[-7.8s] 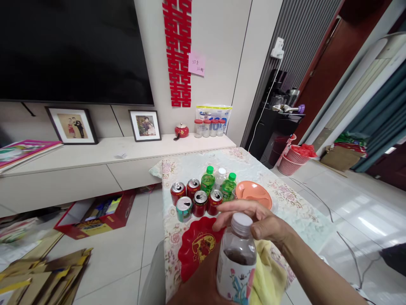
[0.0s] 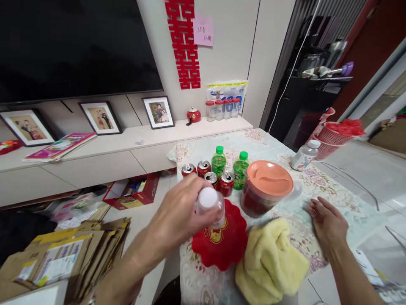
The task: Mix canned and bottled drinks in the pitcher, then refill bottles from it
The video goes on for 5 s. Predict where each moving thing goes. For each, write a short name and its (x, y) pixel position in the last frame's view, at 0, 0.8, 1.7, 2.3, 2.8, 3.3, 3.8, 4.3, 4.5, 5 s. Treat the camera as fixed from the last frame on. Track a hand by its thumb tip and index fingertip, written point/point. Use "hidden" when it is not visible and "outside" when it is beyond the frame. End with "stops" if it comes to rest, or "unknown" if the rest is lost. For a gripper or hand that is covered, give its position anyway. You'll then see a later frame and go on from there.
small clear plastic bottle: (212, 210) (232, 225) (239, 226) (238, 227) (222, 221) (218, 222) (219, 224) (222, 223) (224, 223) (226, 220)
white bottle cap: (207, 198) (232, 214) (236, 219) (234, 220) (308, 217) (283, 209) (282, 208) (282, 208) hidden hidden
yellow towel: (270, 262) (270, 262) (270, 262) (270, 262) (270, 262) (270, 262) (262, 271) (268, 274) stops
left hand: (216, 204)/(212, 198) (238, 232)/(226, 207) (238, 238)/(232, 212) (238, 241)/(230, 213) (227, 231)/(217, 207) (228, 230)/(216, 207) (228, 230)/(216, 206) (227, 233)/(215, 204) (227, 232)/(215, 206) (225, 227)/(216, 207)
right hand: (319, 198)/(318, 199) (233, 223)/(233, 210) (228, 225)/(226, 209) (237, 225)/(224, 210) (312, 210)/(305, 209) (289, 207)/(292, 204) (271, 236)/(268, 236) (295, 190)/(288, 187) (294, 186)/(289, 182) (311, 191)/(312, 210)

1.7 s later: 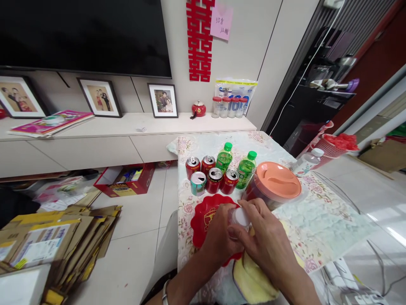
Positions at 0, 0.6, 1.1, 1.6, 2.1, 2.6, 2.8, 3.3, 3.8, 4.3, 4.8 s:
small clear plastic bottle: (236, 225) (235, 225) (219, 218) (216, 219) (216, 220) (219, 220) (221, 220) (224, 217) (226, 217) (229, 216) (231, 217)
white bottle cap: (241, 217) (245, 217) (311, 221) (282, 212) (283, 211) (283, 211) hidden hidden hidden hidden hidden
clear pitcher with orange lid: (273, 188) (273, 188) (273, 188) (273, 188) (273, 188) (271, 189) (271, 190) (279, 194) (295, 220) (276, 226) (262, 222)
yellow towel: (256, 275) (256, 275) (256, 275) (256, 275) (263, 269) (264, 273) stops
left hand: (241, 235)/(237, 210) (242, 239)/(236, 210) (231, 228)/(223, 203) (233, 227)/(221, 203) (232, 227)/(220, 202) (231, 229)/(220, 200) (231, 229)/(219, 202) (231, 224)/(222, 203) (231, 227)/(224, 204) (232, 233)/(223, 204) (231, 233)/(222, 204)
right hand: (236, 222)/(236, 206) (250, 222)/(240, 206) (317, 215)/(308, 213) (288, 210)/(290, 208) (272, 236)/(268, 236) (298, 195)/(291, 191) (298, 190)/(292, 186) (318, 197)/(316, 215) (340, 224)/(354, 245) (324, 219)/(324, 227) (313, 214)/(310, 215)

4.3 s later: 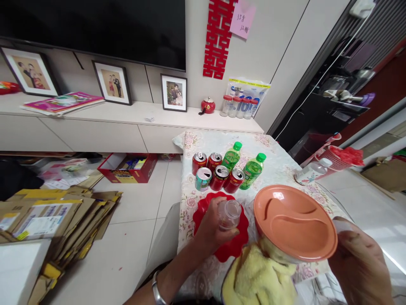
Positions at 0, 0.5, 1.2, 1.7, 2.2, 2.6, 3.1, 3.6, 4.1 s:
clear pitcher with orange lid: (291, 227) (277, 222) (272, 220) (272, 219) (271, 217) (269, 216) stops
right hand: (334, 228)/(331, 236) (323, 222)/(319, 222) (316, 217)/(326, 234) (313, 217)/(323, 229) (309, 214)/(318, 224) (309, 212)/(320, 224) (309, 210)/(323, 224) (309, 210)/(326, 228) (309, 211)/(325, 227)

